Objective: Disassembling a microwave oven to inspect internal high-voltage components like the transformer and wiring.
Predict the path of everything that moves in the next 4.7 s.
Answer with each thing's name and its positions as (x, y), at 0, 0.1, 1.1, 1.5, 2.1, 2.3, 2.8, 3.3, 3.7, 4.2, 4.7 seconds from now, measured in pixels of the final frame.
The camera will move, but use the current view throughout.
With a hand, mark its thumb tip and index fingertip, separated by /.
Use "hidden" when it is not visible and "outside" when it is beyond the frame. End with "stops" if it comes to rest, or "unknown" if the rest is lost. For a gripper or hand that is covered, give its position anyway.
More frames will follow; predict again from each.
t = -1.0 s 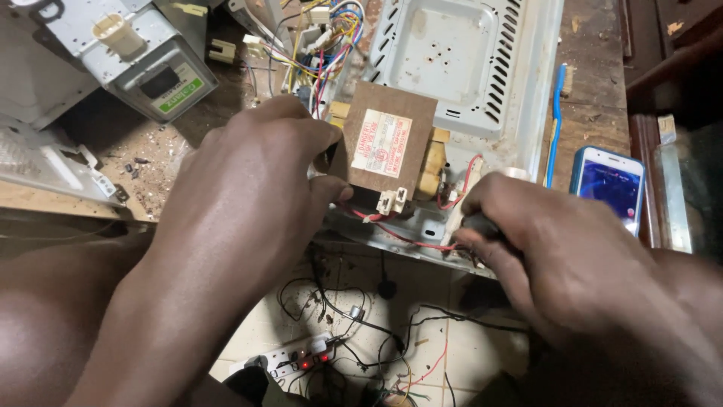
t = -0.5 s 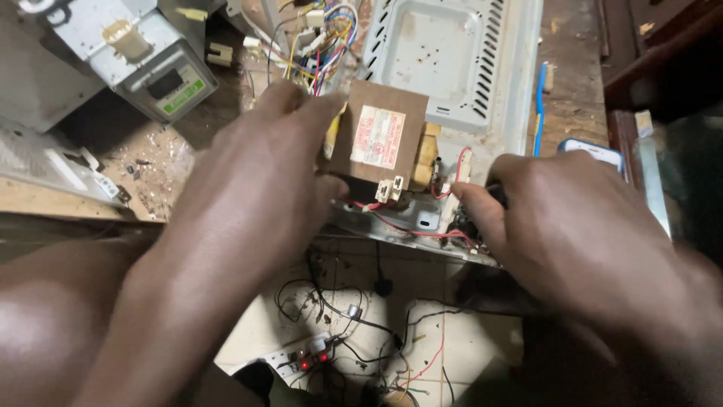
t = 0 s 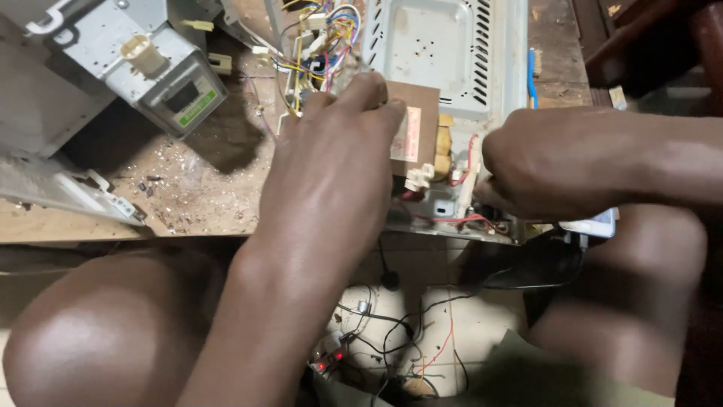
left hand: (370, 159)/(387, 129) (367, 158)/(385, 129) (358, 151)/(370, 124) (369, 151)/(379, 132) (367, 158)/(378, 120) (367, 154)/(385, 121) (361, 153)/(387, 118) (365, 153)/(399, 103) (369, 166)/(404, 100) (368, 159)/(403, 100) (366, 173)/(402, 100)
right hand: (489, 188)/(552, 192) (489, 197)/(545, 198) (490, 199)/(516, 196) (502, 205)/(510, 184) (484, 182)/(538, 194) (508, 203)/(533, 192) (483, 179)/(569, 185) (535, 198)/(501, 191) (491, 186)/(572, 199) (526, 184)/(494, 185) (511, 193)/(477, 199)

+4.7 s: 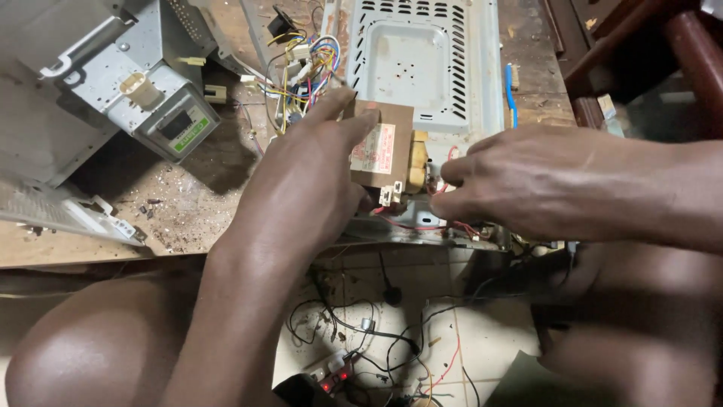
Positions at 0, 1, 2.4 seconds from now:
left hand: (338, 189)/(366, 119) (486, 219)/(463, 207) (467, 196)/(463, 193)
right hand: (477, 197)/(449, 205) (475, 227)/(469, 209) (498, 220)/(469, 180)

